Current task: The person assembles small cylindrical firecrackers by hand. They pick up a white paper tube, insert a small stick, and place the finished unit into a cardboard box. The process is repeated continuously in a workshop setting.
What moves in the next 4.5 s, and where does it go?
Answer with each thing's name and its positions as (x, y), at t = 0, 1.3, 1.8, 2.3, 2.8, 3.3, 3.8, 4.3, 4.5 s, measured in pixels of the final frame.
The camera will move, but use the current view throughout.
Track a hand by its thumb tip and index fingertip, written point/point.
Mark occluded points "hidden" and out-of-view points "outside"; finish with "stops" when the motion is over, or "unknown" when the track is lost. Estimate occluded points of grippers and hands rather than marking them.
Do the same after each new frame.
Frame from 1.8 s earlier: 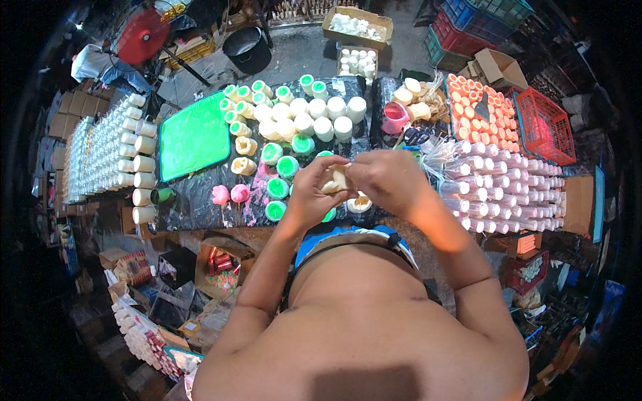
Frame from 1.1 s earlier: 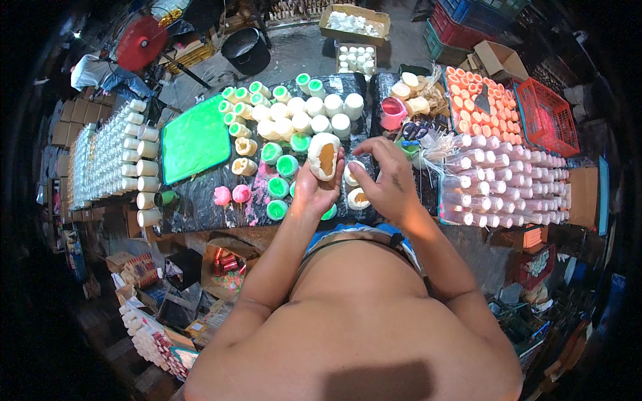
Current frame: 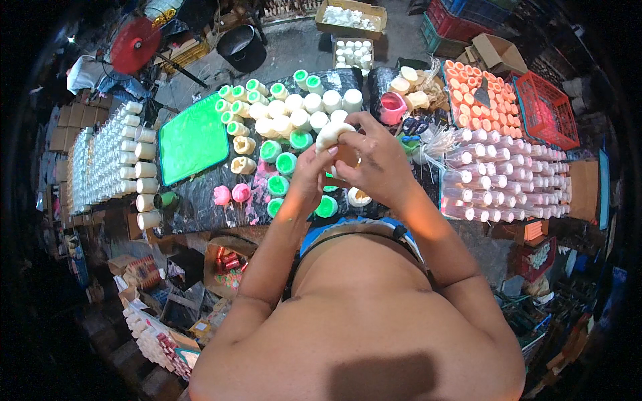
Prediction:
cream rubber candle mold: (337, 142) (331, 141) (332, 137) (341, 144) (337, 140) (335, 139) (339, 149) (339, 160) (336, 163)
left hand: (329, 146)/(341, 137) (321, 140)/(337, 132) (331, 140)/(340, 127) (339, 146)/(351, 130) (336, 143)/(346, 125) (333, 159)/(336, 129) (337, 165)/(339, 142) (334, 174)/(336, 155) (341, 173)/(336, 158)
right hand: (341, 159)/(341, 142) (352, 154)/(354, 145) (353, 152)/(356, 143) (360, 148)/(360, 138) (357, 150)/(359, 141) (351, 148)/(358, 142) (359, 158)/(362, 154) (353, 171)/(354, 162) (348, 174)/(349, 156)

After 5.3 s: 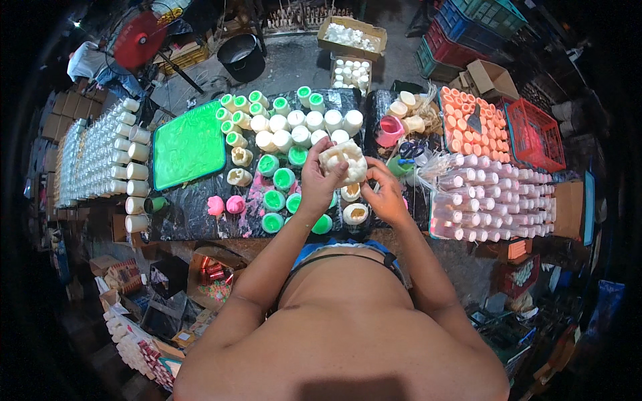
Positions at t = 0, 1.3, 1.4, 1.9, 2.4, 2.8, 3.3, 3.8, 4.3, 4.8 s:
cream rubber candle mold: (343, 162) (356, 162) (349, 164) (324, 185) hidden hidden hidden hidden hidden hidden
left hand: (345, 162)/(330, 141) (310, 205)/(318, 199) (290, 218)/(297, 209) (212, 263)/(215, 254) (162, 299)/(166, 280) (135, 310)/(137, 302) (110, 307)/(112, 303) (151, 333)/(152, 343) (160, 327)/(163, 338) (159, 325)/(164, 337)
right hand: (360, 186)/(364, 181) (354, 167)/(352, 151) (348, 167)/(349, 151) (258, 194)/(261, 191) (167, 291)/(164, 284) (146, 273)/(150, 272) (113, 267)/(117, 268) (106, 273)/(109, 271) (105, 300)/(107, 299) (139, 341)/(139, 349)

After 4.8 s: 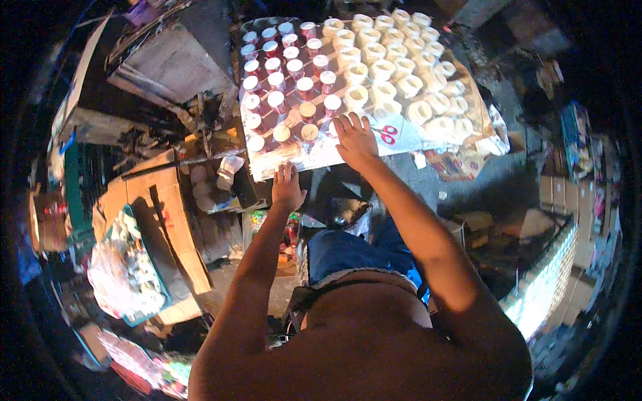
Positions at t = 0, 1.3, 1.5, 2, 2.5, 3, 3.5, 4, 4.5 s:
red metal can mold: (335, 130) (433, 120) (423, 119) (382, 102) (348, 80) (382, 60) (376, 82) (389, 82) (374, 84)
white cylindrical candle: hidden (421, 124) (411, 122) (377, 108) (345, 89) (373, 71) (369, 87) (379, 90) (362, 93)
left hand: (305, 192)/(293, 166) (437, 129)/(427, 110) (432, 133)/(418, 115) (392, 124)/(379, 92) (365, 101)/(358, 72) (394, 84)/(379, 50) (347, 79)/(345, 71) (405, 98)/(392, 62) (391, 97)/(380, 72)
right hand: (339, 142)/(338, 120) (427, 139)/(421, 109) (416, 140)/(411, 111) (366, 118)/(362, 94) (347, 98)/(339, 62) (382, 81)/(383, 33) (413, 56)/(372, 45) (438, 54)/(403, 38) (400, 57)/(364, 47)

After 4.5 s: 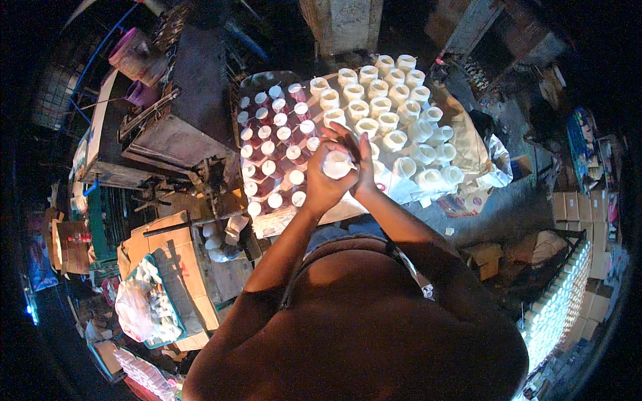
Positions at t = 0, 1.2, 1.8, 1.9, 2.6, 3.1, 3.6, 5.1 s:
red metal can mold: (337, 165) (375, 130) (362, 135) (365, 133) (358, 193) (318, 196) stops
white cylindrical candle: (337, 164) hidden (350, 160) (352, 160) (299, 159) (295, 171) (306, 175) (408, 190)
left hand: (356, 173)/(344, 151) (317, 160)/(340, 156) (334, 142)/(352, 135) (337, 146)/(351, 138) (295, 164)/(307, 159) (308, 182)/(297, 164) (320, 186)/(311, 165) (308, 206)/(296, 187)
right hand: (364, 130)/(333, 121) (337, 144)/(351, 112) (350, 126)/(355, 116) (356, 121)/(359, 112) (354, 191)/(350, 185) (322, 196)/(311, 186) (336, 190)/(336, 171) (343, 188)/(345, 179)

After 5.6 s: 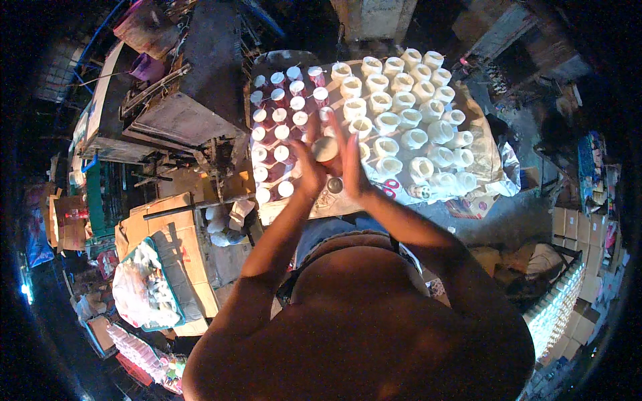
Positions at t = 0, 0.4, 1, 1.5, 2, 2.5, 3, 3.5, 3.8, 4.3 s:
red metal can mold: (325, 151) (346, 152) (384, 134) (418, 150) (394, 133) (487, 149) (473, 215) (462, 207) (411, 186) (314, 192)
white cylindrical candle: (325, 148) hidden hidden hidden (372, 156) (369, 168) (376, 202) (378, 195) stops
left hand: (290, 141)/(316, 114) (324, 129)/(348, 128) (340, 130)/(371, 135) (340, 137)/(364, 139) (356, 142)/(378, 137) (354, 172)/(365, 163) (377, 213)/(380, 198) (381, 205)/(383, 184) (369, 195)/(369, 180) (302, 199)/(289, 177)
right hand: (356, 128)/(340, 109) (357, 150)/(356, 116) (367, 138)/(380, 125) (370, 147)/(384, 129) (373, 133)/(384, 117) (498, 142)/(495, 134) (481, 205)/(480, 202) (470, 199)/(465, 194) (407, 189)/(407, 173) (316, 189)/(308, 178)

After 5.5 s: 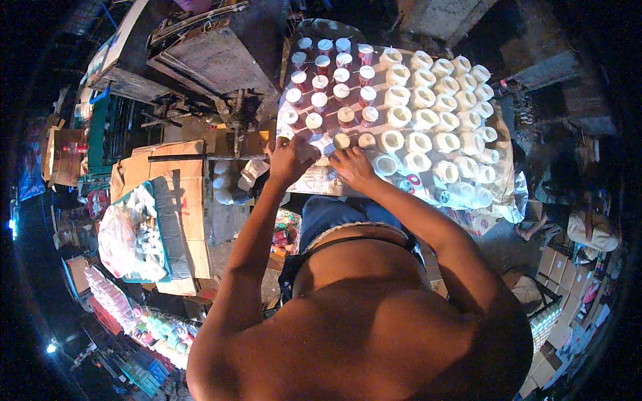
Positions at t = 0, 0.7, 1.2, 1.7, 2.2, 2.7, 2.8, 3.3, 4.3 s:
red metal can mold: (307, 153) (419, 144) (461, 164) (424, 152) (476, 171) (333, 139) (312, 148) (308, 153) (308, 153)
red metal can mold with wax: (283, 160) (283, 160) (283, 160) (283, 160) (283, 160) (283, 160) hidden hidden (387, 195)
white cylindrical candle: hidden hidden hidden hidden (408, 152) (283, 138) (271, 155) (277, 169) (279, 159)
left hand: (316, 159)/(303, 140) (388, 127)/(411, 134) (404, 131)/(428, 145) (406, 138)/(422, 140) (392, 131)/(408, 133) (269, 133)/(269, 132) (278, 149)/(266, 142) (286, 170)/(271, 156) (288, 160)/(264, 140)
right hand: (340, 173)/(334, 158) (398, 152)/(418, 122) (434, 156)/(451, 145) (403, 151)/(418, 139) (472, 162)/(489, 148) (335, 148)/(334, 123) (319, 152)/(314, 136) (317, 150)/(306, 140) (378, 206)/(381, 188)

